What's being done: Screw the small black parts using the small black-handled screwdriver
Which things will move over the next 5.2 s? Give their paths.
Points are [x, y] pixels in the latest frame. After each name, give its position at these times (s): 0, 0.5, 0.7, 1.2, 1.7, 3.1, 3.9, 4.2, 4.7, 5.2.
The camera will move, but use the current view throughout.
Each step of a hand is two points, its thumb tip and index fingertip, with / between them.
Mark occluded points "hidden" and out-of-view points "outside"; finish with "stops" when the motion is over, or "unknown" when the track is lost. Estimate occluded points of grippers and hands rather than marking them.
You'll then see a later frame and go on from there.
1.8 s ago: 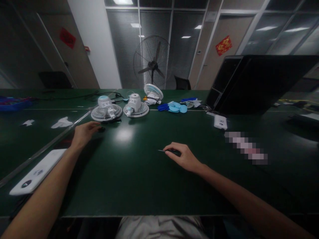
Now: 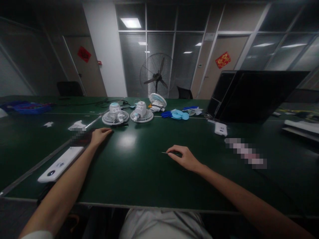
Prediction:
small black part: [111, 132] [135, 140] [153, 154] [153, 156] [156, 157] [110, 132] [112, 132] [114, 132] [154, 155] [154, 155]
left hand: [112, 131]/[111, 131] [136, 141]/[135, 141] [155, 157]/[156, 155] [158, 160]/[159, 158] [155, 161]/[160, 158] [109, 132]/[107, 132] [112, 130]/[111, 130] [115, 131]/[114, 131] [156, 158]/[158, 155] [157, 161]/[160, 155]

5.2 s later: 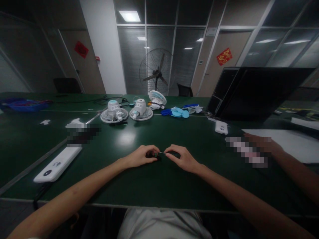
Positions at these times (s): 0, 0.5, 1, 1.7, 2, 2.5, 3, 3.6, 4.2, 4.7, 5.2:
small black part: [154, 155] [154, 156] [147, 146] [107, 130] [107, 131] [107, 131] [111, 130] [111, 130] [112, 131] [143, 142] [153, 155]
left hand: [157, 161]/[160, 154] [157, 162]/[159, 157] [146, 147]/[148, 146] [105, 133]/[105, 133] [101, 132]/[103, 132] [108, 127]/[109, 126] [111, 129]/[112, 125] [111, 129]/[111, 124] [113, 128]/[111, 128] [142, 144]/[145, 144] [156, 159]/[158, 155]

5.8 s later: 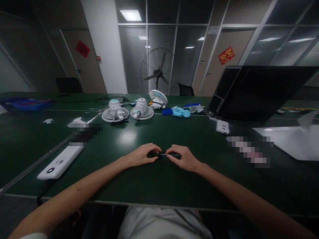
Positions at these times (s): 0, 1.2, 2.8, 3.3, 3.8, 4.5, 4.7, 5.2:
small black part: [155, 155] [112, 129] [112, 128] [112, 128] [112, 129] [115, 130] stops
left hand: [157, 159]/[162, 153] [113, 130]/[116, 127] [106, 133]/[106, 133] [109, 128]/[109, 126] [114, 131]/[113, 128] [117, 130]/[115, 128] [118, 131]/[117, 130] [113, 131]/[114, 132]

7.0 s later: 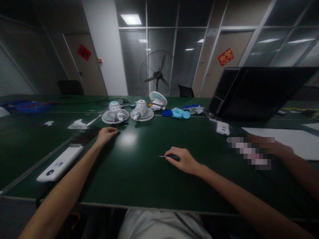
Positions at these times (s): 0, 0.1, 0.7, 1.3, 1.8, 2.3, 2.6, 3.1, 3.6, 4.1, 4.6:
small black part: [117, 133] [117, 133] [151, 153] [152, 156] [146, 159] [115, 132] stops
left hand: [118, 133]/[117, 131] [119, 133]/[117, 131] [155, 158]/[157, 155] [158, 162]/[159, 159] [147, 161]/[152, 159] [118, 134]/[117, 132] [113, 136]/[112, 131] [111, 134]/[110, 135] [113, 131]/[113, 130] [113, 130]/[112, 127] [117, 132]/[116, 131]

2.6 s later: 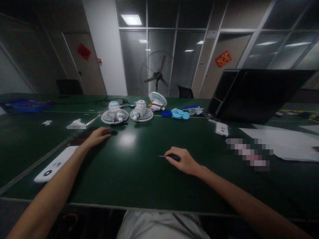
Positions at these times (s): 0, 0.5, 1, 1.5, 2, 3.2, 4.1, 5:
small black part: [114, 133] [114, 133] [114, 133] [114, 133] [115, 132] [141, 147] [154, 158] [154, 159]
left hand: [113, 136]/[112, 131] [111, 134]/[109, 135] [112, 131]/[112, 129] [112, 129]/[112, 127] [117, 132]/[116, 131] [144, 148]/[145, 147] [159, 164]/[160, 160] [160, 165]/[161, 162]

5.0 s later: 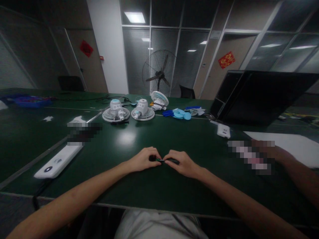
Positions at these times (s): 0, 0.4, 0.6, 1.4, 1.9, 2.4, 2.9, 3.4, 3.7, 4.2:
small black part: [155, 159] [156, 159] [153, 159] [113, 132] stops
left hand: [161, 165]/[161, 162] [160, 164]/[162, 162] [154, 161]/[159, 160] [114, 134]/[111, 131] [105, 135]/[104, 136] [111, 130]/[110, 130] [112, 131]/[112, 129] [114, 130]/[112, 130] stops

